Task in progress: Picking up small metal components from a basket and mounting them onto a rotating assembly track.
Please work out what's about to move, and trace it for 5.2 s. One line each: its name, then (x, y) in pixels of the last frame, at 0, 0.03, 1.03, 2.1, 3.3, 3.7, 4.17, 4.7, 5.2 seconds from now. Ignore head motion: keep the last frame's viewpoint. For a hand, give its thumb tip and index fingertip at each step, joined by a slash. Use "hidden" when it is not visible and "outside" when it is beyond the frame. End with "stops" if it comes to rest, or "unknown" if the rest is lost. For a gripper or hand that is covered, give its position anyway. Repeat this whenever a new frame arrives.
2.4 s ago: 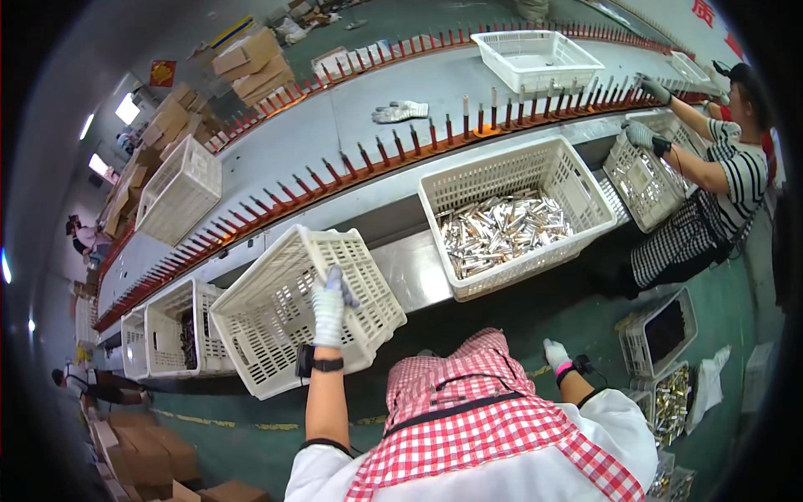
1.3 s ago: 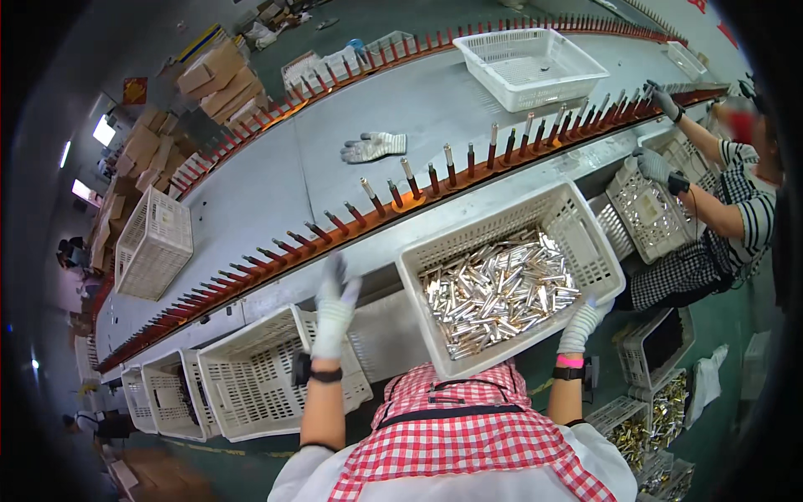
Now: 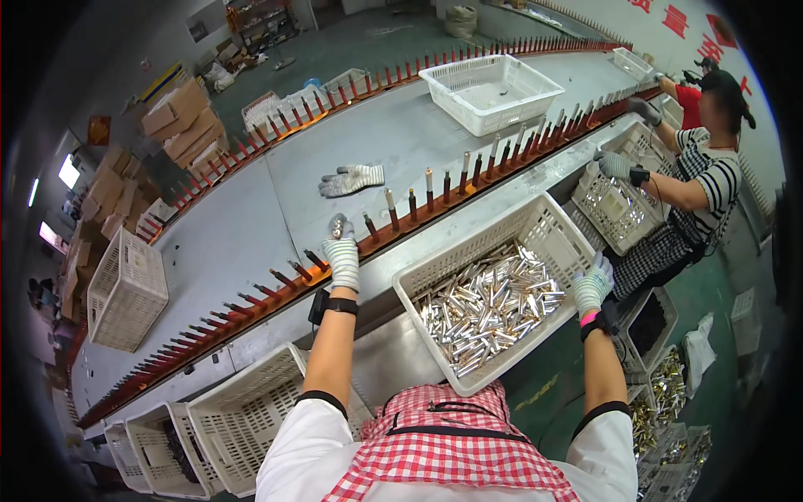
handful of silver tubes: (338, 227) (329, 231) (278, 241) (421, 270) hidden hidden hidden hidden hidden
handful of silver tubes: hidden hidden hidden hidden (315, 234) (332, 224) (382, 223) hidden hidden
handful of silver tubes: hidden hidden hidden hidden hidden hidden hidden (328, 221) (366, 195)
left hand: (346, 221)/(342, 215) (338, 222)/(337, 220) (291, 232)/(280, 220) (416, 289)/(409, 245) (326, 222)/(324, 220) (339, 213)/(338, 209) (399, 220)/(389, 199) (361, 212)/(355, 209) (384, 190)/(383, 186)

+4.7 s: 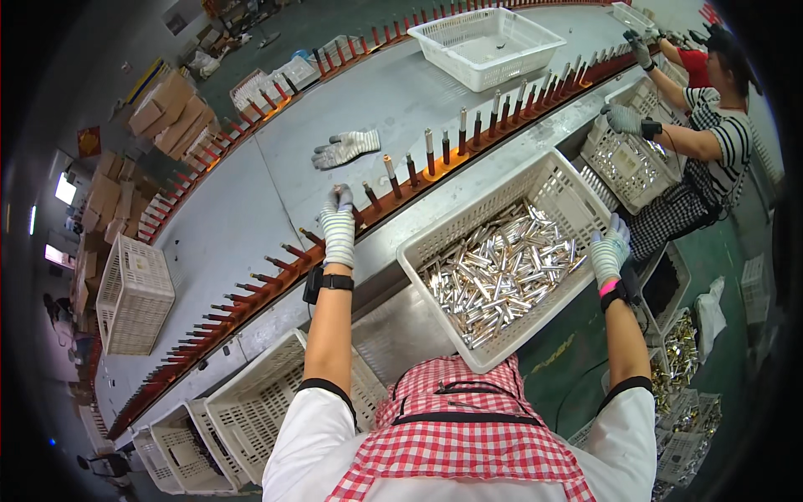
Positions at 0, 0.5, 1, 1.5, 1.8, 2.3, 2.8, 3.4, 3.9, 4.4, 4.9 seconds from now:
handful of silver tubes: (338, 192) (375, 163) (402, 161) (430, 158) hidden hidden hidden hidden hidden hidden hidden
handful of silver tubes: hidden hidden hidden hidden hidden (419, 139) (440, 136) (439, 138) (457, 132) hidden hidden
left hand: (372, 181)/(367, 177) (395, 157)/(394, 153) (413, 155)/(407, 151) (429, 145)/(422, 134) (490, 241)/(504, 219) (428, 140)/(429, 137) (452, 135)/(448, 128) (448, 136)/(442, 134) (468, 130)/(466, 124) (510, 239)/(514, 209) (429, 145)/(429, 141)

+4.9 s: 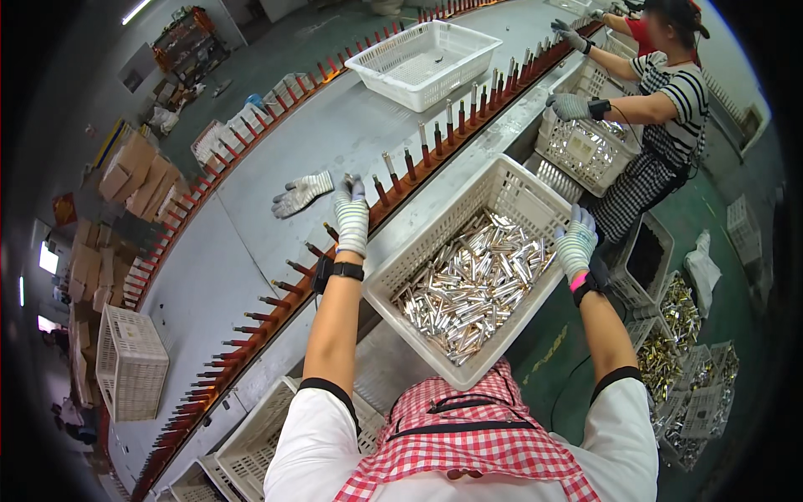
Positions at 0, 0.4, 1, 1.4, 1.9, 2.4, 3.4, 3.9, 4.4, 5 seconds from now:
handful of silver tubes: (349, 183) (363, 181) (351, 180) (372, 175) (375, 178) hidden hidden hidden hidden hidden
left hand: (355, 179)/(355, 175) (372, 182)/(367, 173) (361, 166)/(360, 170) (382, 172)/(378, 170) (387, 174)/(381, 166) (419, 285)/(416, 253) (411, 278)/(403, 280) (349, 277)/(326, 266) (257, 266)/(254, 259) (269, 271)/(269, 269)

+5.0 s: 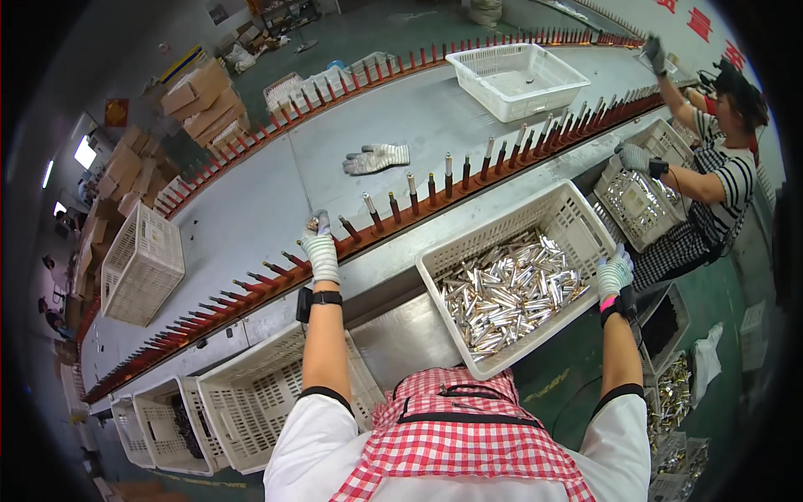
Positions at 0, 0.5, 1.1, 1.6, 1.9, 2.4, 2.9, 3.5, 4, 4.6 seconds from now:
handful of silver tubes: (312, 226) (277, 247) (280, 252) (275, 258) (287, 226) (363, 202) hidden hidden hidden hidden
handful of silver tubes: hidden hidden (360, 202) (367, 193) (452, 168) (455, 166) hidden hidden hidden hidden
handful of silver tubes: hidden hidden hidden hidden hidden hidden hidden (465, 160) (469, 158) (485, 153)
left hand: (324, 215)/(323, 215) (282, 233)/(286, 239) (291, 245)/(275, 234) (289, 249)/(280, 245) (306, 217)/(297, 210) (378, 193)/(375, 188) (454, 299)/(459, 263) (322, 287)/(320, 291) (327, 283)/(326, 284) (322, 289)/(320, 289)
right hand: (605, 260)/(621, 246) (609, 260)/(626, 242) (356, 209)/(357, 196) (356, 195)/(356, 184) (443, 166)/(450, 158) (448, 165)/(451, 157) (486, 249)/(479, 231) (455, 156)/(462, 149) (459, 156)/(465, 150) (472, 150)/(478, 141)

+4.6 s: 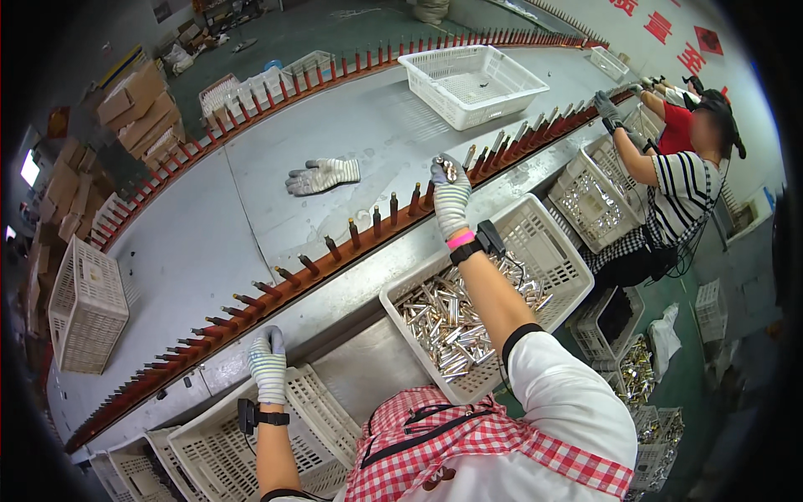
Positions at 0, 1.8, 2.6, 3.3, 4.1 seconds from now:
right hand: (432, 165)/(438, 155) (408, 238)/(409, 208) (409, 179)/(415, 168) (428, 172)/(435, 158) (425, 212)/(432, 189)

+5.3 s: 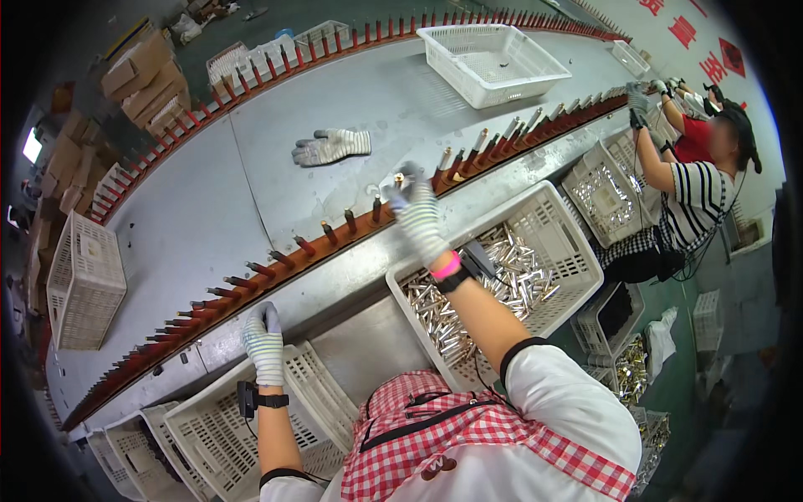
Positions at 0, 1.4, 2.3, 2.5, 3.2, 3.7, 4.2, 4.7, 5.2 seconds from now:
handful of silver tubes: hidden hidden (459, 158) (424, 154) hidden hidden hidden hidden hidden
handful of silver tubes: hidden hidden hidden hidden hidden (405, 147) (463, 153) (467, 137) (445, 241)
left hand: (269, 309)/(269, 306) (266, 308)/(265, 309) (263, 312)/(262, 310) (266, 311)/(266, 309) (264, 310)/(264, 309) (258, 315)/(258, 314) (256, 316)/(256, 314) (255, 316)/(254, 313) (250, 320)/(251, 318)
right hand: (394, 179)/(400, 167) (466, 269)/(467, 243) (434, 155)/(439, 147) (421, 156)/(428, 148) (458, 263)/(445, 236) (406, 159)/(407, 148) (448, 144)/(456, 136) (460, 133)/(466, 127) (436, 257)/(427, 228)

